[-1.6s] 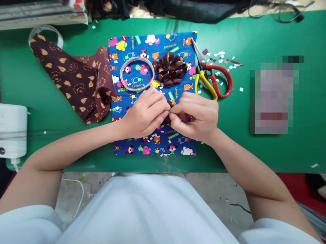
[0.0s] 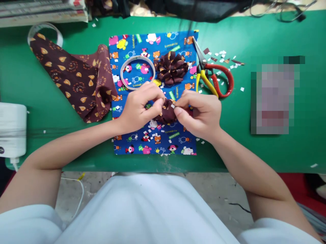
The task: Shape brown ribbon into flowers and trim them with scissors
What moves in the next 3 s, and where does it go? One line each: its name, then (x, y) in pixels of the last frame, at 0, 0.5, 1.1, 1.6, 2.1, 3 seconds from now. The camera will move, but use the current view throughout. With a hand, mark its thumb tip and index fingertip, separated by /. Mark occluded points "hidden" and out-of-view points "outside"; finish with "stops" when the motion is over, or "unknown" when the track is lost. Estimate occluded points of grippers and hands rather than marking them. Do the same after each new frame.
left hand: (165, 98)/(161, 107) (160, 89)/(163, 94) (173, 109)/(167, 110) (169, 103)/(163, 110) (164, 94)/(160, 97) (167, 99)/(165, 96)
right hand: (174, 107)/(178, 115) (180, 96)/(181, 107) (172, 106)/(173, 114) (171, 107)/(172, 114) (175, 100)/(173, 107) (173, 96)/(170, 101)

